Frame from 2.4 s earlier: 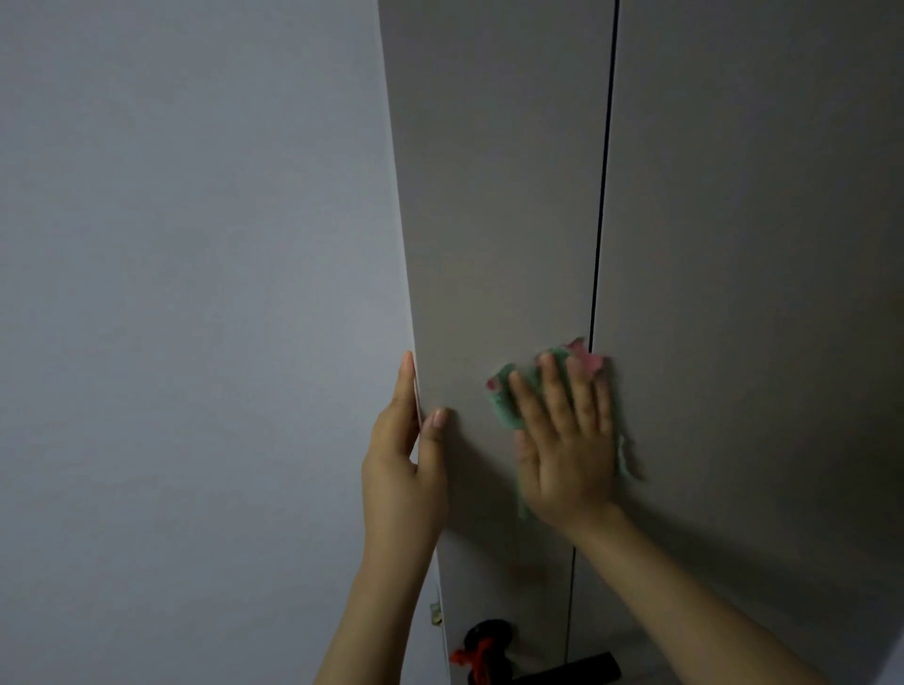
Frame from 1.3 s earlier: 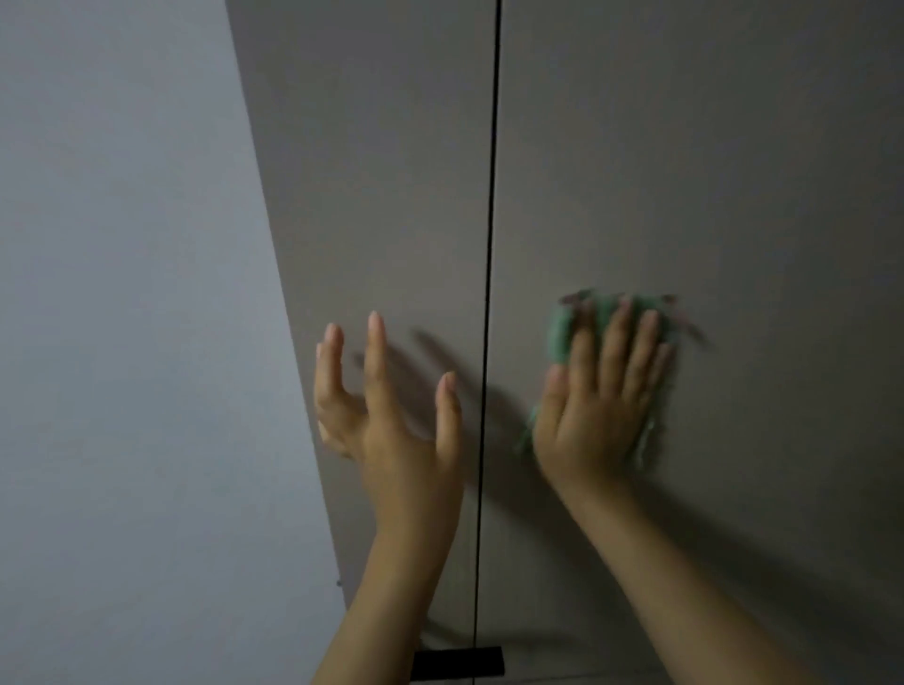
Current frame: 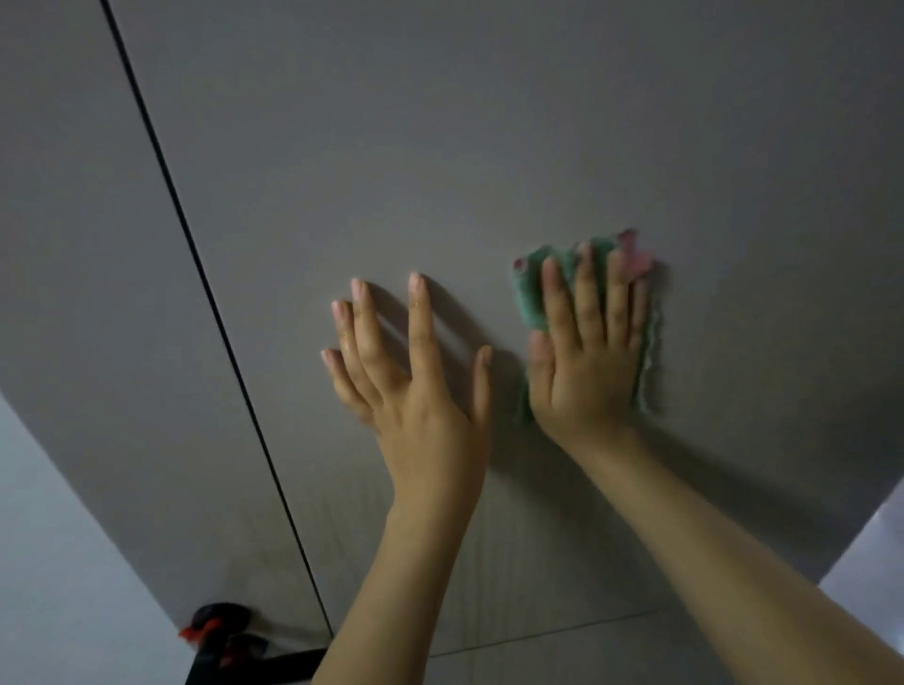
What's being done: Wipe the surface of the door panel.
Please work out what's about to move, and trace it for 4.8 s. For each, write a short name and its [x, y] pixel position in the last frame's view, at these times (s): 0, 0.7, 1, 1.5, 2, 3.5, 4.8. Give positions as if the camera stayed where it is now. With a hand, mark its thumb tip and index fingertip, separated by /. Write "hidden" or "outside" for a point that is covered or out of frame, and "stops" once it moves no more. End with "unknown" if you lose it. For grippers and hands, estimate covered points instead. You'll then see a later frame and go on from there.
green and pink cleaning cloth: [588, 314] [779, 256] [811, 269] outside outside outside [900, 351]
left hand: [478, 341]/[411, 278] [534, 323]/[451, 267] [675, 296]/[612, 233] [747, 271]/[692, 203] [752, 269]/[701, 194] [846, 240]/[814, 146] [844, 276]/[810, 184]
right hand: [539, 314]/[553, 251] [766, 248]/[798, 209] [758, 265]/[770, 200] [885, 151]/outside outside outside [844, 351]/[873, 301]

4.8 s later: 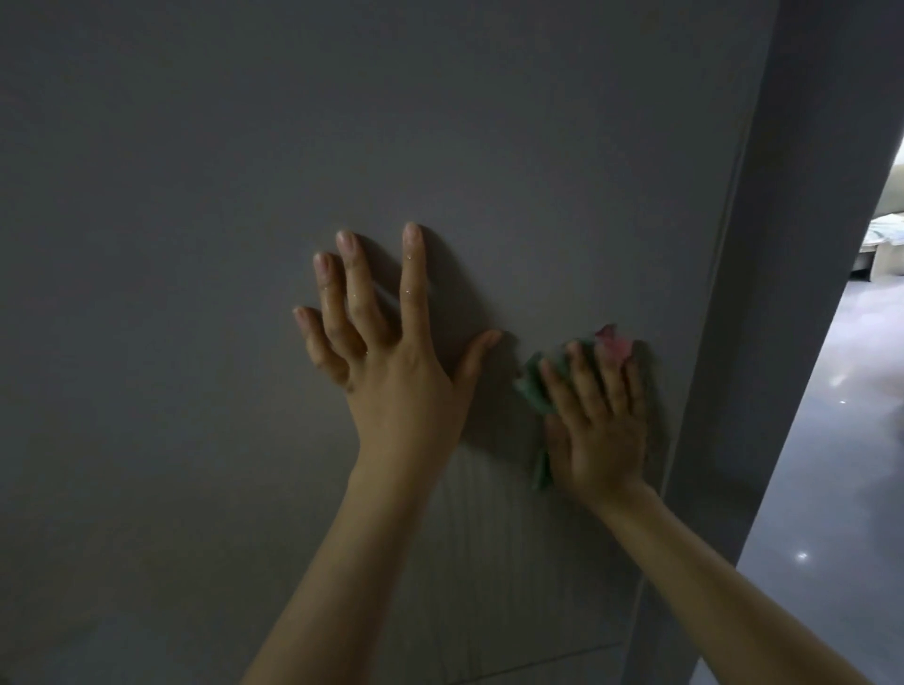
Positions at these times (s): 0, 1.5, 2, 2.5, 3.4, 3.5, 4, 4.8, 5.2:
green and pink cleaning cloth: [585, 398] [446, 404] [357, 445] [301, 455] [183, 496] [187, 484] [80, 485] [47, 508] [13, 534]
left hand: [494, 323]/[400, 233] [292, 354]/[220, 286] [232, 355]/[146, 288] [110, 365]/[12, 302] outside outside outside outside outside
right hand: [546, 398]/[546, 346] [407, 402]/[425, 345] [322, 445]/[311, 392] [273, 456]/[257, 403] [162, 499]/[126, 450] [170, 483]/[147, 429] [64, 481]/[32, 427] [43, 522]/outside [10, 547]/outside

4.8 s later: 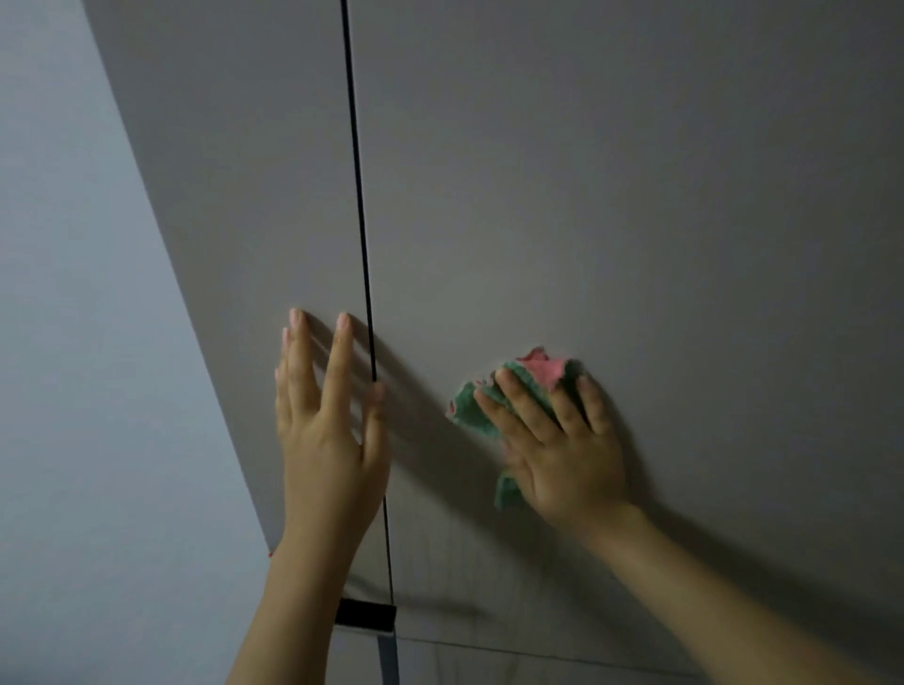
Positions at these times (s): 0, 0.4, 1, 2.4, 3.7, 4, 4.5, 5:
green and pink cleaning cloth: [531, 417] [484, 431] [365, 429] [321, 466] [382, 501] [455, 504] [461, 512] [547, 529]
left hand: [377, 383]/[343, 314] [331, 403]/[310, 337] [265, 422]/[247, 358] [268, 423]/[269, 367] [256, 421]/[273, 386] [260, 421]/[269, 392] [294, 490]/[251, 461] [418, 498]/[349, 466]
right hand: [501, 426]/[481, 376] [461, 440]/[438, 390] [342, 423]/[329, 372] [306, 460]/[311, 416] [366, 488]/[420, 485] [436, 484]/[487, 480] [442, 514]/[423, 476] [508, 523]/[506, 484]

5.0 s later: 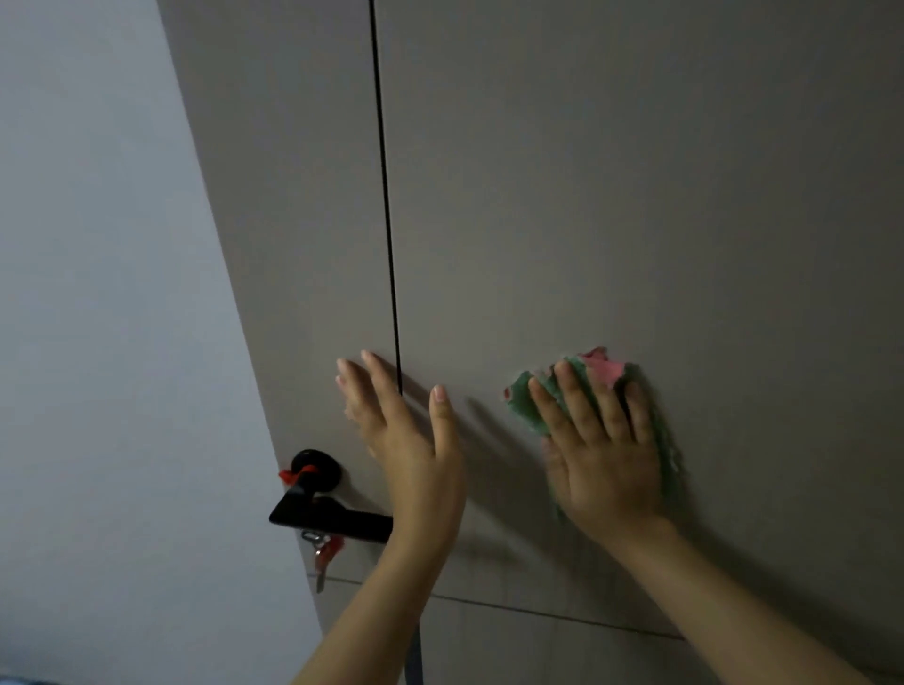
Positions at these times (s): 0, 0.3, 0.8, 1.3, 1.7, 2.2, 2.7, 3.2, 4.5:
green and pink cleaning cloth: [590, 422] [627, 435] [696, 440] [748, 437] [813, 450] outside outside outside outside
left hand: [440, 383]/[365, 349] [493, 390]/[466, 322] [545, 402]/[512, 335] [570, 397]/[511, 331] [698, 404]/[676, 330] [742, 414]/[687, 323] [744, 412]/[681, 322] [839, 455]/[776, 337] outside/[886, 363]
right hand: [544, 423]/[541, 368] [570, 419]/[570, 364] [641, 430]/[640, 373] [697, 420]/[693, 362] [762, 432]/[772, 369] [867, 420]/[892, 350] outside outside outside

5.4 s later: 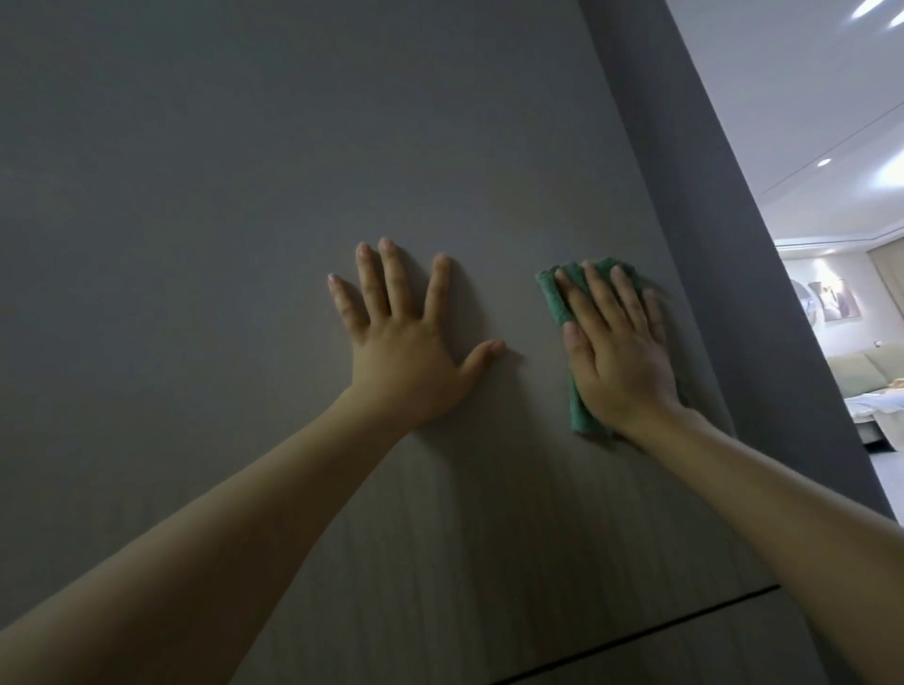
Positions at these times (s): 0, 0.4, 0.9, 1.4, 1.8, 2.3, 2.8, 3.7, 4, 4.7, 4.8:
green and pink cleaning cloth: [605, 343] [618, 342] [617, 377] [611, 412] [625, 461] [655, 476] [585, 465] [457, 472] [445, 426] [313, 530] [337, 464]
left hand: [499, 333]/[437, 244] [499, 334]/[435, 245] [499, 335]/[438, 245] [500, 334]/[439, 246] [484, 325]/[440, 251] [374, 396]/[354, 302] [377, 397]/[350, 303] [242, 385]/[242, 318] [188, 420]/[189, 338] [192, 413]/[190, 340] [145, 412]/[169, 333]
right hand: [571, 321]/[575, 268] [578, 319]/[587, 266] [575, 355]/[580, 301] [571, 392]/[565, 337] [586, 436]/[581, 378] [614, 443]/[615, 386] [550, 430]/[572, 383] [409, 439]/[437, 391] [400, 400]/[413, 338] [246, 532]/[233, 463] [272, 454]/[267, 392]

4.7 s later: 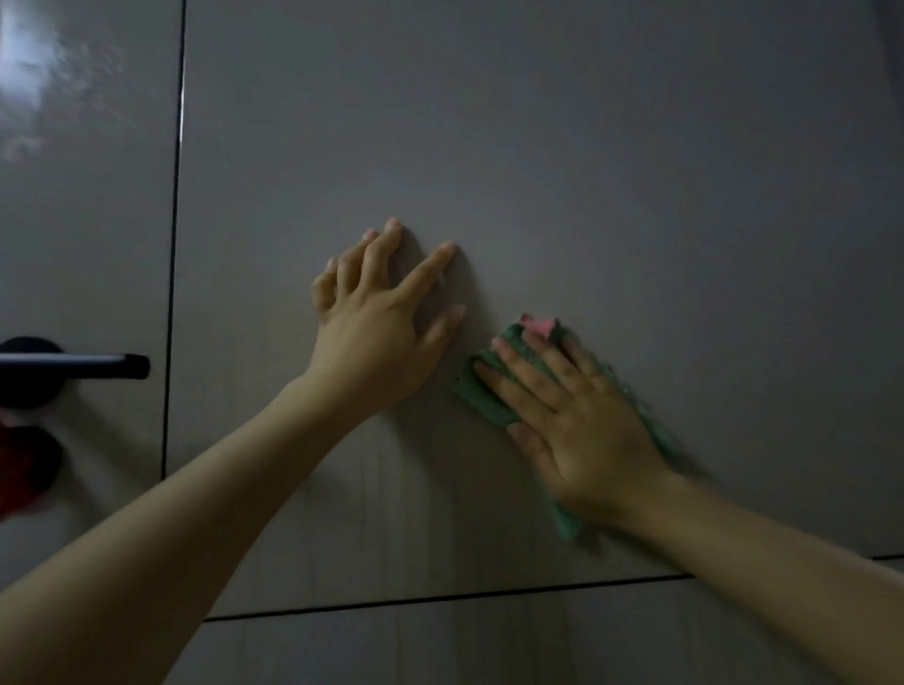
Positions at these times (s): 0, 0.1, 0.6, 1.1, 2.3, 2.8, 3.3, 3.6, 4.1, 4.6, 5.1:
green and pink cleaning cloth: [562, 417] [578, 365] [526, 300] [467, 328] [307, 408] [251, 475] [194, 465] [208, 499] [204, 496] [147, 562] [141, 613]
left hand: [461, 304]/[448, 241] [435, 296]/[434, 232] [338, 300]/[340, 245] [338, 296]/[332, 234] [92, 342]/[144, 303] outside/[53, 317] outside/[50, 337] outside/[48, 342] outside/[41, 342] outside/[44, 340] outside/[40, 339]
right hand: [505, 410]/[482, 354] [520, 349]/[507, 296] [475, 278]/[478, 223] [411, 316]/[410, 259] [239, 409]/[224, 349] [182, 481]/[161, 423] [135, 466]/[113, 405] [150, 506]/[115, 450] [139, 502]/[115, 444] [74, 578]/[61, 512] [82, 651]/[53, 589]

